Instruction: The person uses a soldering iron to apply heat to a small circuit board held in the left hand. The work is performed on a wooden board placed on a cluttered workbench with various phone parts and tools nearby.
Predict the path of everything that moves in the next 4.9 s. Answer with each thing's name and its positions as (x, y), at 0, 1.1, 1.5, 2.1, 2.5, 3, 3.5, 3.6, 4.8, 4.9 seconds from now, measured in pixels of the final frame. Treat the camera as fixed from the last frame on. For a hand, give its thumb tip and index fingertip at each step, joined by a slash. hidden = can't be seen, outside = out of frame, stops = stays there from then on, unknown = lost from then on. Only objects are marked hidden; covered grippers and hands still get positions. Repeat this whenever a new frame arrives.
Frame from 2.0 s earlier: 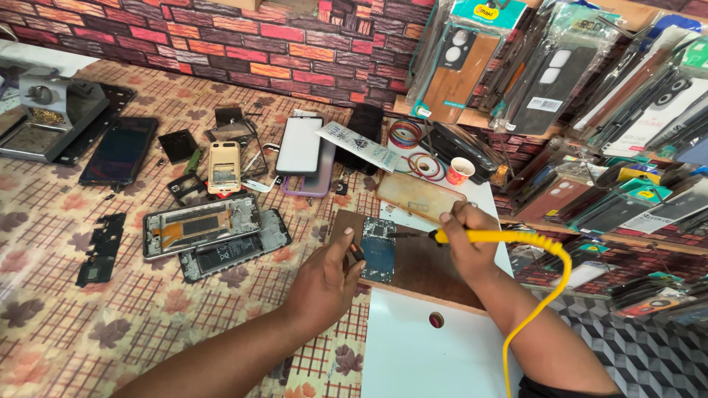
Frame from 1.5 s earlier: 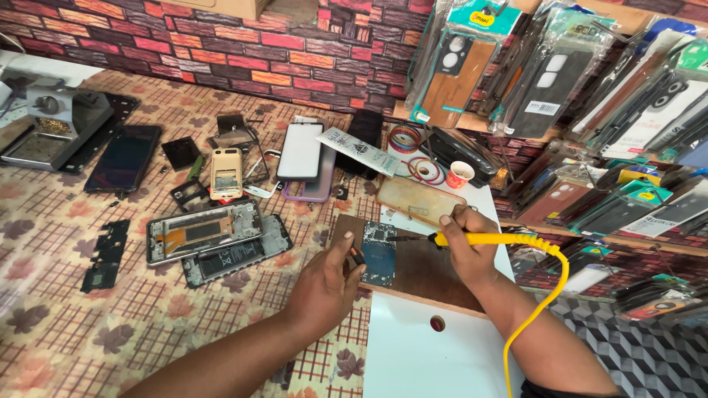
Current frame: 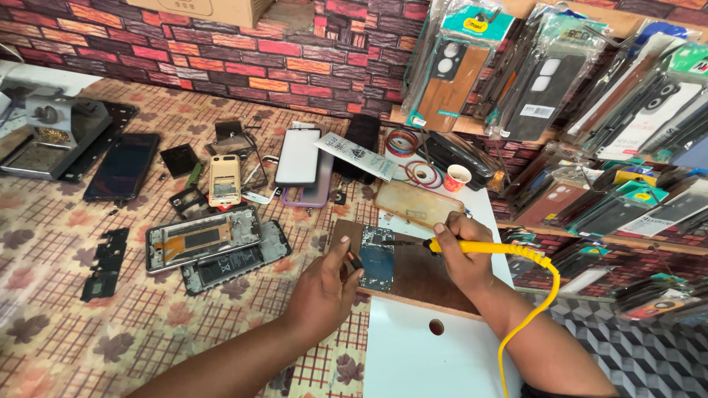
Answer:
yellow soldering iron: (456, 247) (462, 236) (458, 244) (465, 229) (459, 238) (465, 227) (464, 227) (464, 227) (467, 221) (466, 220)
right hand: (439, 226)/(455, 242) (450, 216)/(463, 235) (445, 224)/(460, 240) (456, 211)/(464, 228) (449, 219)/(461, 237) (459, 208)/(466, 226) (455, 209)/(464, 226) (454, 209)/(464, 227) (459, 203)/(467, 219) (457, 203)/(465, 218)

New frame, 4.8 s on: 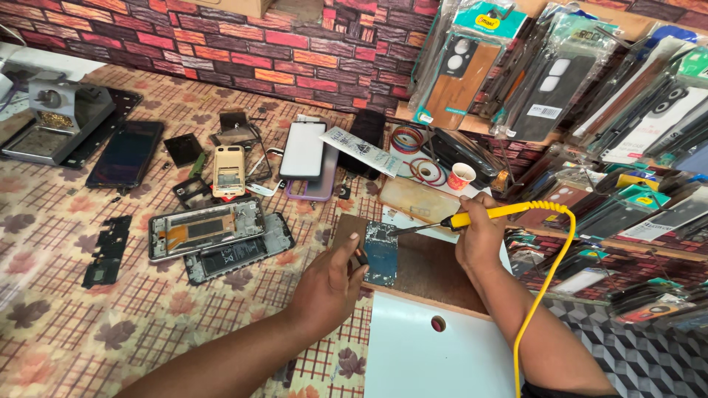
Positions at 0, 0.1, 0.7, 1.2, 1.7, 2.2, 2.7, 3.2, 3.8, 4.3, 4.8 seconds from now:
yellow soldering iron: (473, 218) (473, 218) (471, 218) (470, 218) (474, 217) (474, 217) (465, 237) (472, 225) (471, 221) (451, 258) (474, 218)
right hand: (466, 200)/(473, 216) (464, 200)/(472, 215) (462, 200)/(470, 215) (461, 200)/(468, 214) (466, 199)/(475, 214) (466, 200)/(474, 215) (452, 216)/(468, 236) (466, 203)/(472, 222) (462, 204)/(471, 219) (435, 236)/(453, 253) (467, 201)/(477, 217)

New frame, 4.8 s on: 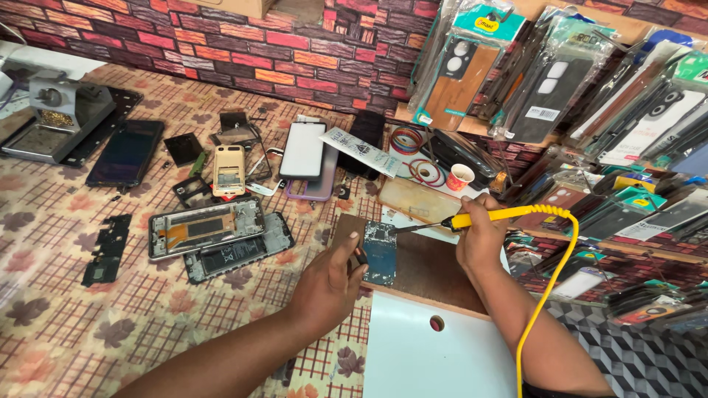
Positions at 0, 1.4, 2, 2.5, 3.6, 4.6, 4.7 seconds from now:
yellow soldering iron: (475, 219) (477, 216) (469, 223) (460, 241) (453, 253) (468, 224) (465, 229)
right hand: (467, 201)/(477, 217) (471, 196)/(478, 216) (461, 204)/(469, 222) (445, 220)/(458, 237) (439, 230)/(454, 247) (461, 204)/(470, 226) (457, 208)/(467, 228)

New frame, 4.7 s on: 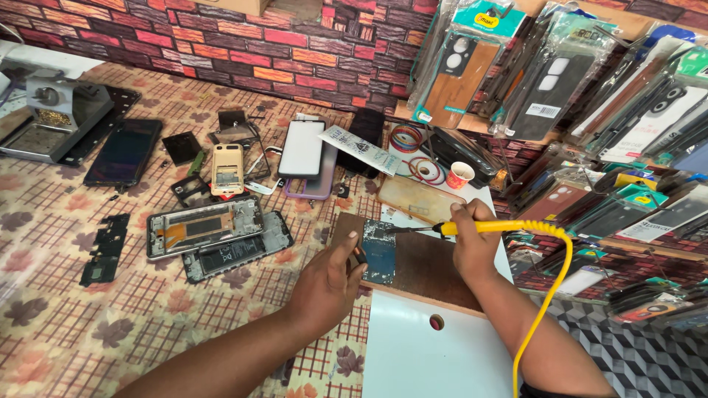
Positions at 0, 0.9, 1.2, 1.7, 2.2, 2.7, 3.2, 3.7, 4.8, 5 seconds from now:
yellow soldering iron: (465, 228) (472, 222) (469, 224) (446, 260) (471, 220) (468, 221) (466, 224) (467, 216) stops
right hand: (456, 207)/(467, 227) (466, 202)/(474, 223) (463, 204)/(471, 224) (429, 240)/(447, 257) (464, 200)/(472, 220) (460, 202)/(467, 220) (458, 203)/(463, 223) (461, 197)/(464, 216) (463, 194)/(467, 213) (458, 195)/(460, 213)

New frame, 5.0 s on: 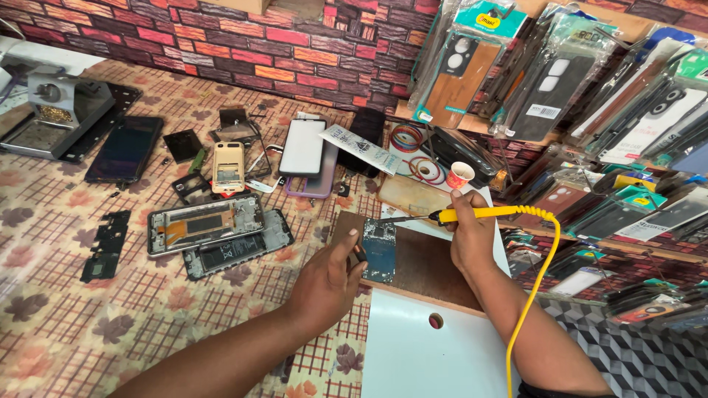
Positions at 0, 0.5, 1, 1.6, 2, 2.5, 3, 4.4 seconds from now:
yellow soldering iron: (462, 214) (458, 220) (453, 227) (458, 217) (451, 230) (458, 221) stops
right hand: (457, 194)/(459, 212) (448, 199)/(457, 218) (441, 207)/(451, 225) (450, 197)/(456, 216) (440, 211)/(450, 229) (452, 198)/(456, 217) stops

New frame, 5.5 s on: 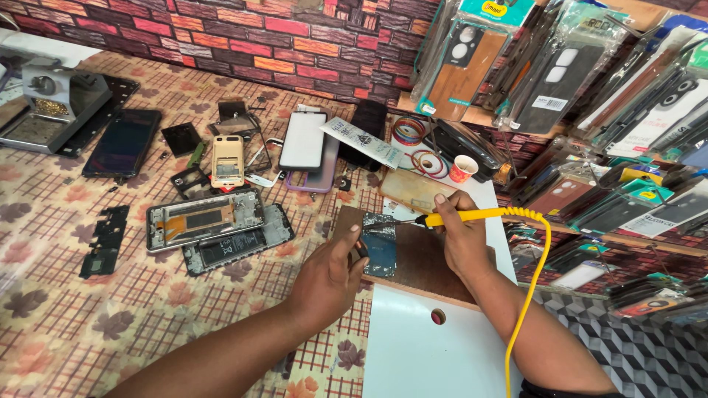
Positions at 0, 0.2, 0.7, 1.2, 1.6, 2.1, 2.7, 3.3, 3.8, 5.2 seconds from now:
yellow soldering iron: (450, 218) (450, 218) (455, 215) (452, 216) (453, 216) (453, 217) (458, 213) (451, 227) (470, 213) (454, 225)
right hand: (441, 200)/(450, 216) (439, 201)/(451, 218) (447, 196)/(452, 211) (443, 198)/(449, 213) (443, 198)/(450, 212) (442, 199)/(450, 214) (451, 194)/(455, 210) (437, 211)/(450, 226) (463, 196)/(471, 212) (442, 209)/(455, 224)

